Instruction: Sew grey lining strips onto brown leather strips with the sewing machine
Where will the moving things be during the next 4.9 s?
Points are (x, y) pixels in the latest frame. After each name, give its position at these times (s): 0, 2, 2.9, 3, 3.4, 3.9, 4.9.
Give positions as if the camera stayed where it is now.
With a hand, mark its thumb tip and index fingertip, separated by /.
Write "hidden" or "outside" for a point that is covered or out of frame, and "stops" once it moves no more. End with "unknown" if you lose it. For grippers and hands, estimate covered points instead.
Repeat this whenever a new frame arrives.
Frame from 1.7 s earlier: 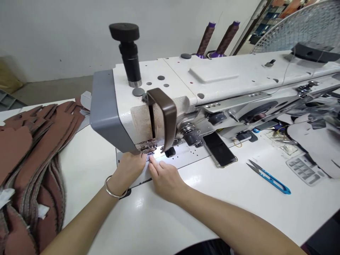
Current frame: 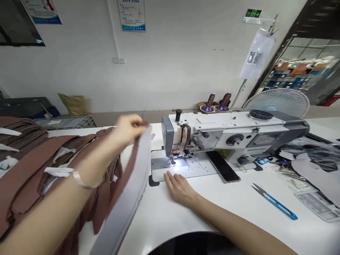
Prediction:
brown leather strip: (126, 195) (147, 197) (159, 220) (162, 220) (168, 215) (171, 209) (172, 206)
grey lining strip: hidden (16, 169) (106, 207) (112, 207) (127, 202) (135, 195) (137, 191)
left hand: (150, 137)/(149, 136) (25, 153)/(34, 145) (157, 193)/(166, 180) (158, 190)/(167, 179) (163, 180)/(167, 173) (167, 175)/(170, 170) (170, 170)/(173, 166)
right hand: (172, 183)/(164, 175) (155, 195)/(146, 191) (163, 193)/(162, 193) (165, 192)/(163, 191) (171, 188)/(169, 186) (174, 181)/(173, 181) (176, 176)/(174, 175)

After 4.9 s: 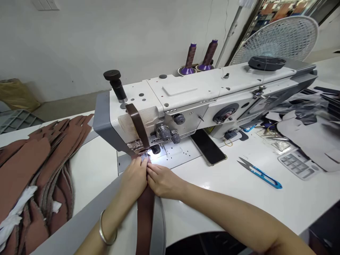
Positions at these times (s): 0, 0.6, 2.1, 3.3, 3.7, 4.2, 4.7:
brown leather strip: (145, 220) (141, 224) (131, 223) (136, 219) (139, 215) (141, 214) (149, 212)
grey lining strip: (91, 218) (98, 212) (115, 239) (119, 231) (124, 224) (127, 220) (129, 216)
left hand: (142, 168)/(148, 160) (141, 175)/(145, 169) (142, 174)/(146, 168) (145, 174)/(149, 163) stops
right hand: (148, 178)/(147, 174) (149, 188)/(149, 184) (148, 180)/(145, 175) (148, 185)/(146, 180) (148, 183)/(147, 178) (149, 183)/(148, 181) (148, 184)/(148, 181)

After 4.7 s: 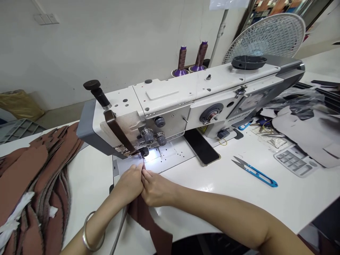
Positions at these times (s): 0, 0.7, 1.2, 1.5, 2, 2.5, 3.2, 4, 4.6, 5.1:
brown leather strip: (142, 215) (149, 212) (144, 210) (140, 207) (137, 198) (139, 193) (138, 180) hidden hidden hidden
grey lining strip: (122, 220) (125, 212) (129, 164) (131, 163) (134, 160) (138, 163) (140, 164) (141, 160) hidden hidden
left hand: (137, 176)/(143, 165) (138, 176)/(145, 169) (138, 175)/(145, 169) (137, 173)/(144, 168) (137, 171)/(143, 164) (138, 171)/(140, 177) (138, 169)/(142, 171) (140, 166)/(143, 165) (135, 164)/(140, 162) (134, 162)/(139, 162)
right hand: (142, 186)/(142, 184) (141, 183)/(143, 182) (142, 181)/(143, 181) (141, 181)/(141, 178) (141, 181)/(139, 175) (142, 183)/(141, 180) (144, 184)/(141, 180) (141, 181)/(137, 178) (138, 184)/(134, 170) (138, 185)/(134, 171)

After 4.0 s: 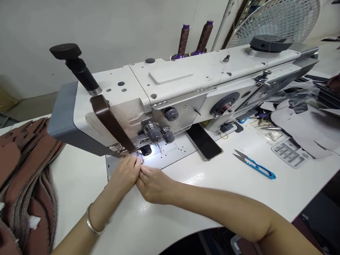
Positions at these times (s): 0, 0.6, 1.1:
left hand: (138, 163)/(141, 162) (133, 162)/(138, 159) (131, 159)/(136, 159)
right hand: (140, 180)/(135, 176) (136, 184)/(131, 168) (136, 184)/(131, 169)

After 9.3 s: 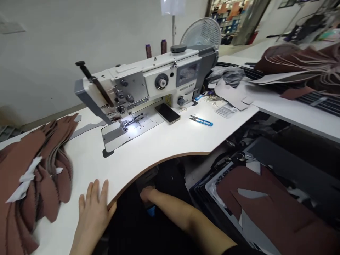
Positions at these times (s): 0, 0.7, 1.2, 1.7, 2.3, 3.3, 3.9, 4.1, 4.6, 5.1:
grey lining strip with brown reverse: hidden outside outside outside outside (95, 173) (99, 177) (100, 175) (117, 170) (121, 166)
narrow brown leather strip: hidden hidden hidden hidden (52, 162) (118, 152) (117, 146) (119, 147) (128, 162) (131, 158)
left hand: (110, 198)/(106, 181) (10, 216)/(16, 203) (7, 206)/(7, 198) outside outside (75, 187)/(75, 178) (93, 154)/(97, 145) (95, 150)/(99, 138) (119, 145)/(124, 139) (123, 142)/(127, 135)

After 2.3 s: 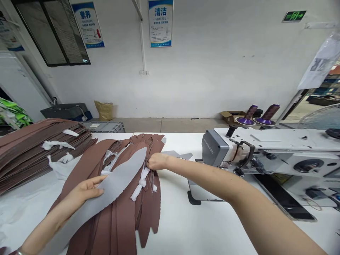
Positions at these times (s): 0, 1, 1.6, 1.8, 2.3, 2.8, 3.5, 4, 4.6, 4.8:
grey lining strip with brown reverse: (105, 193) (182, 215) (182, 222) (187, 223) (203, 232) (212, 232) (212, 233) (214, 242) (214, 235) (214, 235)
narrow brown leather strip: (151, 174) (216, 212) (212, 202) (214, 203) (229, 238) (236, 238) (235, 240) (235, 248) (230, 235) (227, 230)
left hand: (107, 189)/(113, 175) (170, 222)/(163, 205) (182, 189)/(182, 178) (186, 188)/(187, 173) (210, 198)/(209, 189) (215, 197)/(213, 187) (215, 194)/(213, 185) (219, 204)/(217, 194) (218, 196)/(216, 189) (217, 196)/(216, 189)
right hand: (150, 169)/(152, 167) outside (219, 228)/(218, 228) (222, 235)/(219, 229) (222, 214)/(218, 210) (226, 214)/(223, 210) (224, 212)/(220, 208) (226, 221)/(221, 214) (224, 214)/(218, 206) (221, 213)/(217, 205)

